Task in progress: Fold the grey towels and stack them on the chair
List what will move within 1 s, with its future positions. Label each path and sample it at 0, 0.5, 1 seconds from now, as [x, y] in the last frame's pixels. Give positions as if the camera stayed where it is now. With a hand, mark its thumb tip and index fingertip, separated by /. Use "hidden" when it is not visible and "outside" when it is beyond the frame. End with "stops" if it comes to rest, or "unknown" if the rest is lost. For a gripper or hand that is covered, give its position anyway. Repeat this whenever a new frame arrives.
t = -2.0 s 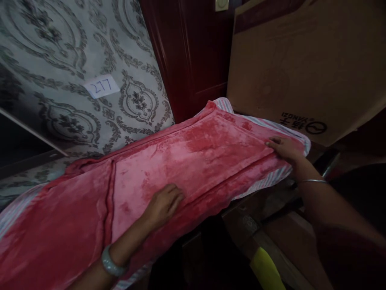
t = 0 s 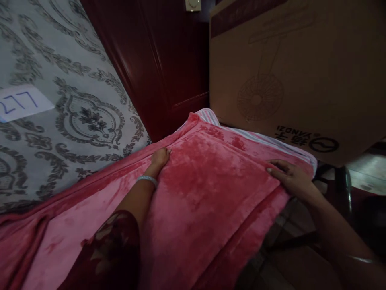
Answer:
pink-red plush towel: [175, 208] [186, 195] [188, 192]
left hand: [170, 149]/[168, 153] [190, 137]/[188, 140] [195, 138]/[191, 133]

